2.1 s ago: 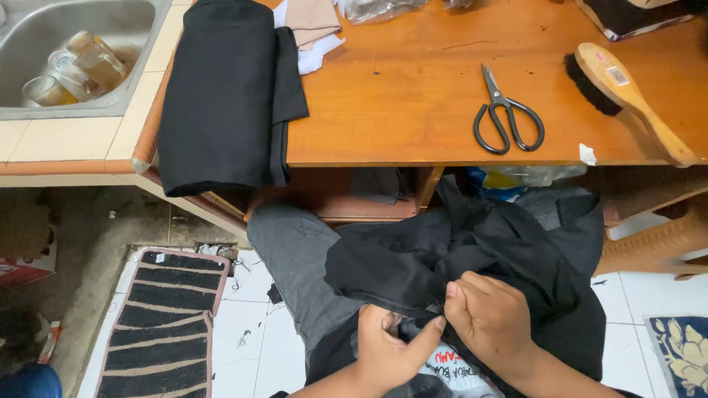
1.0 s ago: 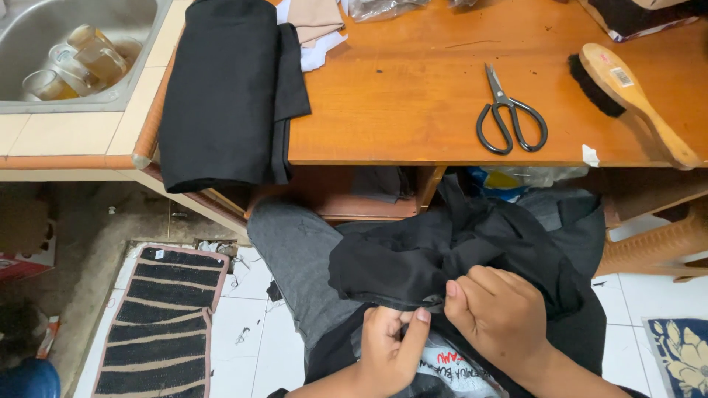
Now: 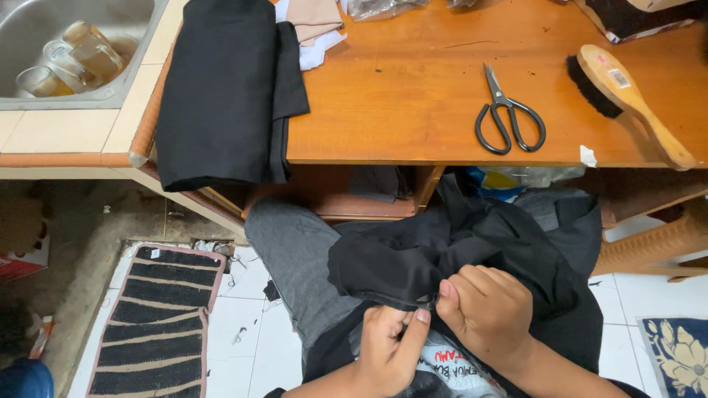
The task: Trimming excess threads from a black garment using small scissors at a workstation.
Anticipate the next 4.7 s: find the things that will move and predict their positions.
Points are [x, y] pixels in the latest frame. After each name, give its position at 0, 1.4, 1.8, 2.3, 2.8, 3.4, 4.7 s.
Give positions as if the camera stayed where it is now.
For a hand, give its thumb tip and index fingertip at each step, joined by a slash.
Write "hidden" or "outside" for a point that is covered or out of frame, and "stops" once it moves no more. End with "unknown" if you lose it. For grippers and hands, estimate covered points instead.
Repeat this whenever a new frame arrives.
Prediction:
black garment: [476, 254] [476, 255] [475, 256] [475, 257] [475, 257] [474, 259] [477, 273]
small black thread snips: [428, 300] [433, 310] [432, 304] [432, 306] [431, 312] [487, 322] hidden
left hand: [422, 310]/[400, 339] [423, 312]/[412, 338] [422, 311]/[409, 339] [426, 313]/[417, 335] [426, 316]/[427, 327] [423, 309]/[402, 346] [413, 306]/[391, 266]
right hand: [448, 281]/[459, 305] [446, 291]/[458, 311] [447, 285]/[461, 311] [447, 292]/[462, 312] [443, 297]/[459, 315] [507, 292]/[486, 320] [633, 272]/[641, 326]

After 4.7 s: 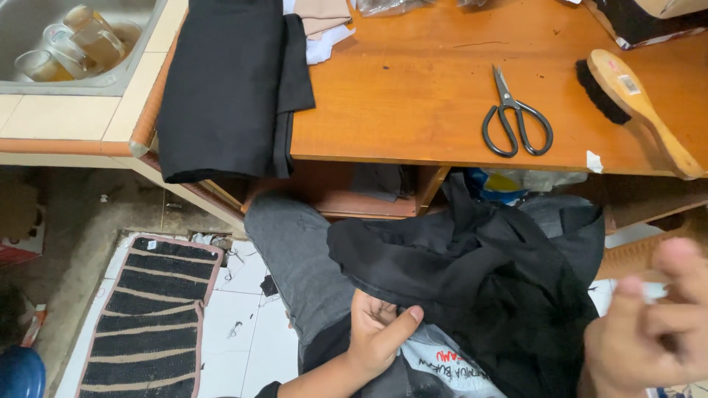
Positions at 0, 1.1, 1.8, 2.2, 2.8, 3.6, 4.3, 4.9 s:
black garment: [481, 276] [476, 263] [474, 260] [471, 260] [466, 259] [465, 256] [465, 257] [473, 242]
small black thread snips: hidden [470, 362] [492, 338] [500, 324] [484, 337] [431, 352] [434, 359] [469, 293]
left hand: [415, 308]/[394, 266] [394, 332]/[388, 278] [392, 287]/[398, 302] [367, 262]/[363, 271] [360, 226]/[382, 229] [321, 224]/[342, 212] [318, 210]/[321, 206] [337, 256]/[346, 231]
right hand: [640, 281]/[645, 335] [426, 322]/[471, 334] [448, 300]/[483, 322] [462, 289]/[495, 318] [447, 298]/[482, 323] [410, 301]/[435, 317] [410, 318]/[429, 325] [436, 269]/[469, 298]

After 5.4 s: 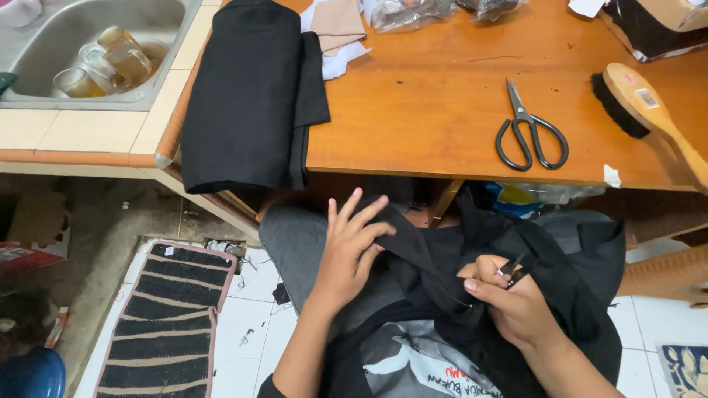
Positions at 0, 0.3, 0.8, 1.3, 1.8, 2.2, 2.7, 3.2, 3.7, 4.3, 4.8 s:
black garment: [492, 248] [466, 253] [455, 257] [459, 253] [457, 259] [456, 263] [456, 264] [471, 272] [480, 267] [496, 257] [493, 244]
small black thread snips: [514, 271] [515, 253] [503, 269] [507, 269] [506, 256] [503, 253] [506, 245] [527, 245] [579, 351] [497, 375] [533, 323]
left hand: [379, 240]/[390, 236] [366, 258]/[363, 264] [344, 249]/[337, 240] [336, 242]/[328, 238] [333, 239]/[329, 242] [319, 230]/[326, 243] [317, 265]/[323, 259] [328, 250]/[335, 251] [397, 303]/[368, 243] [413, 315]/[415, 287] [406, 305]/[406, 282]
right hand: [466, 283]/[503, 290] [470, 269]/[507, 276] [462, 292]/[500, 279] [470, 292]/[503, 281] [469, 279]/[499, 277] [470, 275]/[495, 276] [477, 260]/[499, 271] [494, 247]/[509, 268] [502, 313]/[561, 343] [454, 306]/[476, 332] [483, 288]/[513, 320]

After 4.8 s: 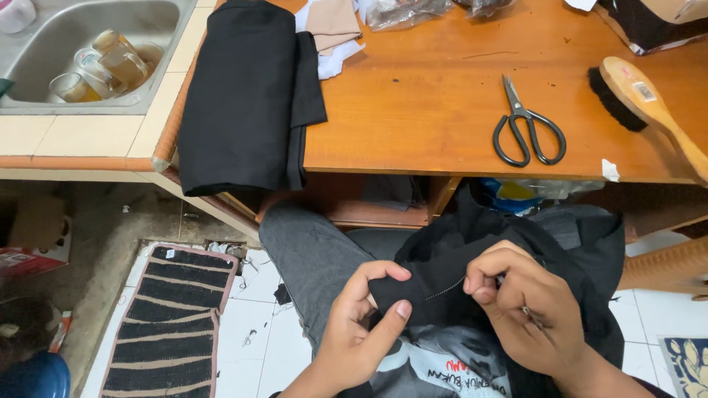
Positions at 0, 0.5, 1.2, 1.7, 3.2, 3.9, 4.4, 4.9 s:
black garment: [492, 241] [506, 250] [496, 256] [520, 238] [498, 240] [504, 238] [503, 234] [503, 244]
small black thread snips: [533, 320] [497, 353] [615, 337] [516, 339] [432, 298] [425, 297] [437, 291] [440, 294]
left hand: [406, 303]/[405, 281] [424, 308]/[405, 275] [416, 301]/[396, 253] [432, 312]/[434, 306] [429, 307]/[422, 297] [432, 310]/[427, 300] [435, 310]/[427, 302] [439, 317]/[435, 304]
right hand: [482, 285]/[513, 317] [468, 297]/[489, 336] [536, 305]/[566, 331] [445, 300]/[499, 323] [448, 284]/[455, 286] [437, 279]/[450, 287] [450, 260]/[471, 293] [449, 263]/[470, 304]

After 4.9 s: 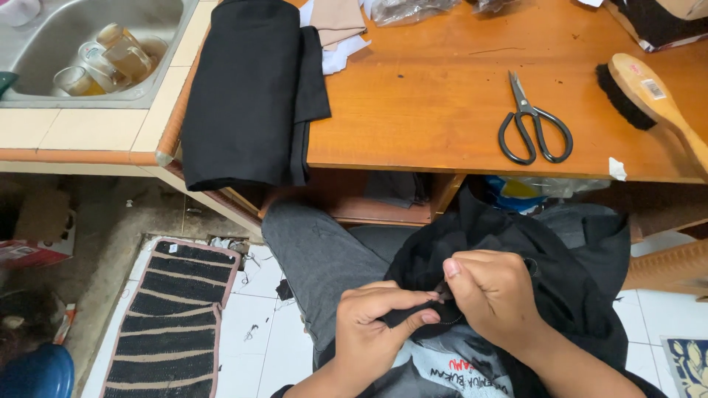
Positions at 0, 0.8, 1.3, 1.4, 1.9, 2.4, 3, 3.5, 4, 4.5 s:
small black thread snips: [442, 291] [446, 298] [447, 314] [448, 314] [449, 314] [447, 307] [446, 309] [450, 319] [445, 321] [481, 286]
left hand: [441, 314]/[437, 300] [446, 316]/[433, 306] [420, 297]/[427, 308] [415, 296]/[428, 308] [414, 295]/[428, 309] [444, 321]/[428, 308] [405, 306]/[437, 320] [425, 316]/[432, 329] [430, 320]/[420, 329] [428, 314]/[408, 330]
right hand: [452, 259]/[472, 301] [442, 265]/[477, 303] [439, 279]/[489, 309] [440, 280]/[491, 305] [436, 283]/[490, 298] [436, 276]/[487, 294] [433, 279]/[484, 296] [442, 281]/[489, 306] [445, 281]/[488, 308] [522, 296]/[457, 307]

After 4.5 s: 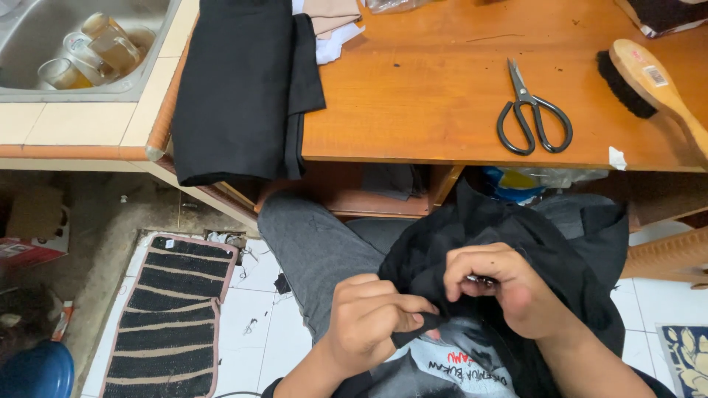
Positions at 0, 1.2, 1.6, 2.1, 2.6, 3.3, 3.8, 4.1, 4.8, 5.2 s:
black garment: [511, 237] [512, 263] [520, 237] [474, 256] [516, 244] [519, 254] stops
small black thread snips: [481, 282] [456, 349] [504, 306] [551, 252] [483, 290] [464, 281] [485, 304] [486, 305] [481, 300] [482, 294]
left hand: [427, 311]/[407, 327] [430, 287]/[434, 261] [417, 288]/[432, 289] [419, 280]/[428, 291] [431, 293]/[439, 296] [416, 287]/[431, 294] [419, 291]/[428, 306] stops
right hand: [524, 294]/[456, 303] [433, 307]/[425, 285] [453, 291]/[447, 272] [517, 246]/[501, 273] [435, 298]/[427, 289] [472, 284]/[442, 280] [445, 297]/[433, 291] [444, 297]/[439, 301] [441, 295]/[435, 300] [445, 290]/[441, 298]

